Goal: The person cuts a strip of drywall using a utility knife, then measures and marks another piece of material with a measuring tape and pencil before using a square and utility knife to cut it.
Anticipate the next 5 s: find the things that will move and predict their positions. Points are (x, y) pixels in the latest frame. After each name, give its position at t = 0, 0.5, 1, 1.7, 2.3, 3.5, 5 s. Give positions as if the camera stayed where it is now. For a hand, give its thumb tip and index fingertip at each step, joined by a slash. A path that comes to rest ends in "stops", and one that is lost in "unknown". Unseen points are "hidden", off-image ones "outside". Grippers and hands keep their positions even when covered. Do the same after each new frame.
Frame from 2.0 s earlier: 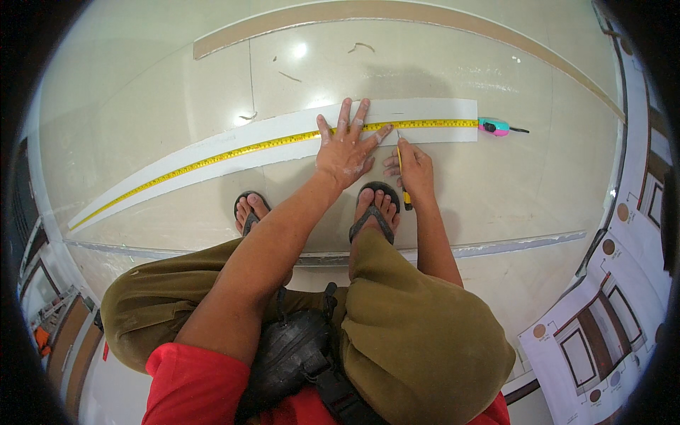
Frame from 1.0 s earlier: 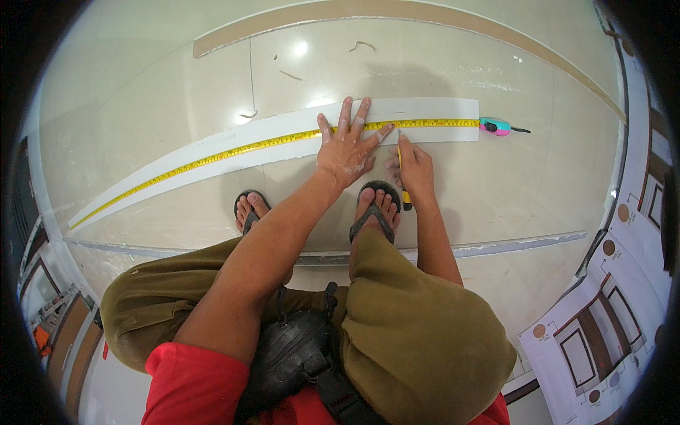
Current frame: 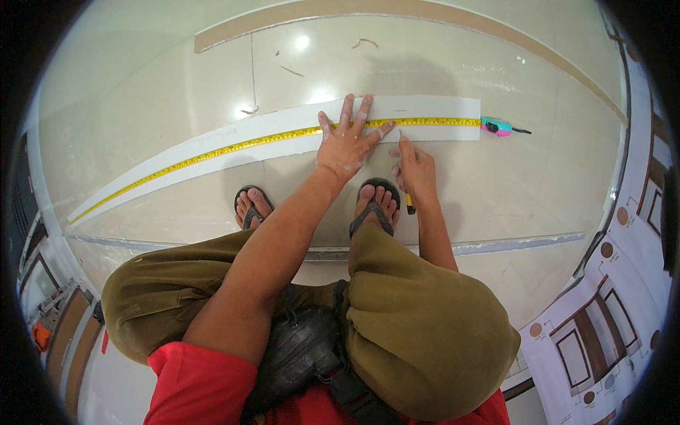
teal and pink tape measure: (497, 126) (497, 126) (494, 123) (427, 128) (423, 133) (418, 143) (372, 162)
yellow and black utility knife: (407, 185) (446, 188) (504, 116) (456, 119) (451, 123) (433, 130) (380, 156)
left hand: (360, 139)/(391, 121) (368, 144)/(390, 122) (186, 49)/(184, 35) (157, 167)/(165, 153) (152, 165)/(168, 147) (232, 136)/(247, 139) (286, 180)/(303, 168)
right hand: (403, 138)/(392, 157) (444, 163)/(439, 169) (482, 125)/(503, 116) (427, 121)/(445, 103) (427, 122)/(446, 115) (401, 139)/(435, 126) (358, 171)/(382, 157)

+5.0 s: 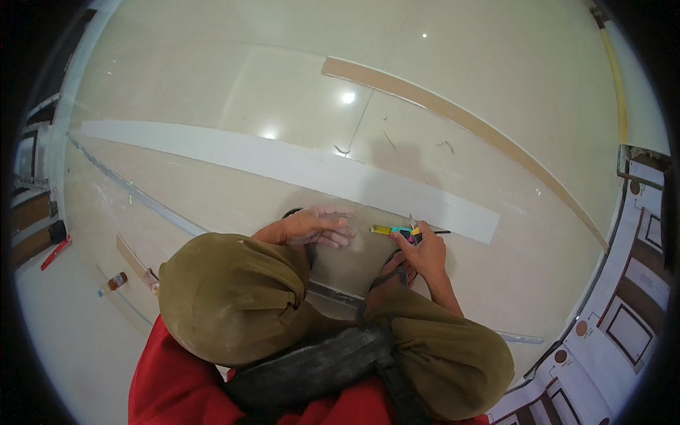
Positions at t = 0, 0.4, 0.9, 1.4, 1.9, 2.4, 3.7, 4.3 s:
teal and pink tape measure: (404, 234) (382, 227) (274, 209) (228, 281) (222, 286) hidden hidden hidden
yellow and black utility knife: (415, 232) (405, 234) (524, 157) (521, 165) (516, 174) (474, 192) (417, 243) (423, 236)
steel try square with red handle: (188, 340) (188, 340) (188, 340) (188, 340) (230, 321) (187, 151) (451, 194) (462, 199)
left hand: (344, 220)/(353, 216) (361, 217)/(375, 222) (257, 217)/(259, 213) (218, 290)/(219, 290) (264, 326)/(253, 318) (183, 128)/(180, 112) (370, 195)/(387, 164) (382, 229)/(406, 198)
right hand: (395, 237)/(415, 233) (384, 245)/(393, 219) (510, 169)/(514, 148) (465, 165)/(461, 156) (504, 186)/(506, 167) (452, 195)/(453, 186) (409, 228)/(411, 227) (411, 227)/(417, 228)

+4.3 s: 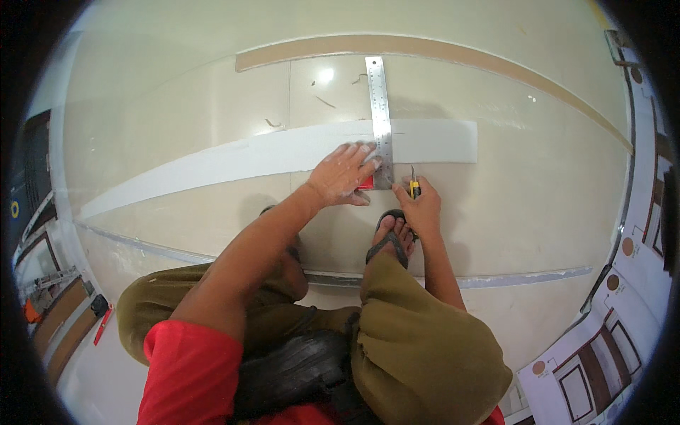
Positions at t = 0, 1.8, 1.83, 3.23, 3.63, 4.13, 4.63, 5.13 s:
yellow and black utility knife: (414, 190) (403, 184) stops
steel try square with red handle: (382, 138) (398, 139) stops
left hand: (366, 197)/(378, 156) (382, 120)/(362, 112) (382, 120)/(362, 112) (384, 122)/(364, 112) (383, 120)/(364, 109) (382, 120)/(364, 109) (383, 120)/(363, 108) (378, 141)/(381, 113)
right hand: (397, 186)/(407, 184) (387, 184)/(399, 175) stops

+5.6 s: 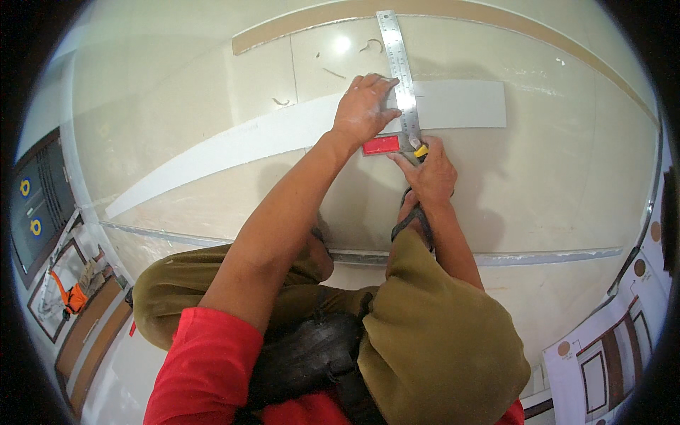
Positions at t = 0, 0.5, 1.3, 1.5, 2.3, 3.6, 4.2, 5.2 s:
yellow and black utility knife: (422, 153) (420, 154) (415, 153) (416, 152) (417, 153) (419, 153) (419, 153) (447, 157)
left hand: (396, 114)/(396, 82) (401, 130)/(401, 87) (401, 129)/(406, 89) (401, 129)/(406, 89) (401, 130)/(403, 90) (402, 130)/(405, 91) stops
right hand: (391, 157)/(424, 140) (390, 157)/(422, 148) (391, 157)/(418, 138) (391, 154)/(417, 138) (390, 155)/(417, 138) (391, 156)/(418, 139) (391, 157)/(419, 139) (451, 134)/(441, 130)

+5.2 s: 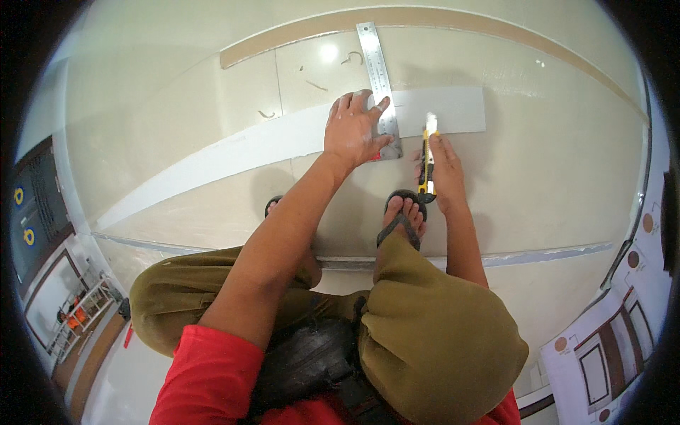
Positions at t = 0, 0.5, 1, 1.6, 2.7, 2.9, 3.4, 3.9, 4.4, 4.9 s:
yellow and black utility knife: (428, 161) (411, 145) (407, 139) (411, 123) (409, 138) (411, 152) (416, 168) (403, 113) (415, 172) (406, 111)
right hand: (431, 140)/(422, 136) (381, 167)/(415, 134) (378, 165)/(411, 125) (409, 132)/(411, 114) (412, 144)/(410, 127) (416, 159)/(413, 140) (423, 174)/(419, 156) (408, 119)/(404, 105) (423, 176)/(420, 161) (413, 117)/(407, 103)

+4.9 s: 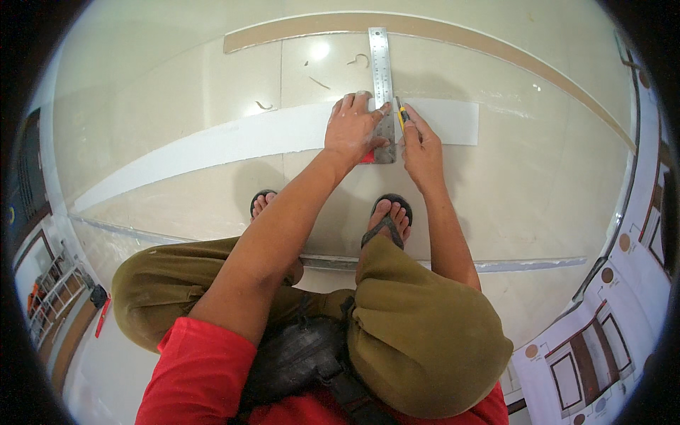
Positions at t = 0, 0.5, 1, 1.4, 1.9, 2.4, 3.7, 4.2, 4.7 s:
white drywall strip with brown back: (278, 132) (278, 132) (278, 132) (278, 132) (278, 132) (278, 132) (271, 133) (271, 150) (272, 149)
yellow and black utility knife: (405, 118) (400, 133) (446, 200) (449, 206) stops
steel try square with red handle: (385, 115) (380, 115) (384, 114) (383, 113) (411, 117) (520, 195) (523, 208) stops
left hand: (381, 142)/(389, 106) (378, 142)/(384, 105) (382, 142)/(387, 106) (353, 105)/(349, 83) (321, 105)/(314, 92) (349, 148)/(354, 102) (370, 134)/(358, 122) (383, 155)/(361, 141) (383, 151)/(361, 137)
right hand: (410, 124)/(405, 110) (402, 140)/(399, 128) (442, 197)/(450, 188) (405, 182)/(414, 164) (380, 166)/(383, 146) (486, 207)/(500, 191) (415, 139)/(430, 129) (396, 158)/(419, 146) (418, 156)/(440, 133)

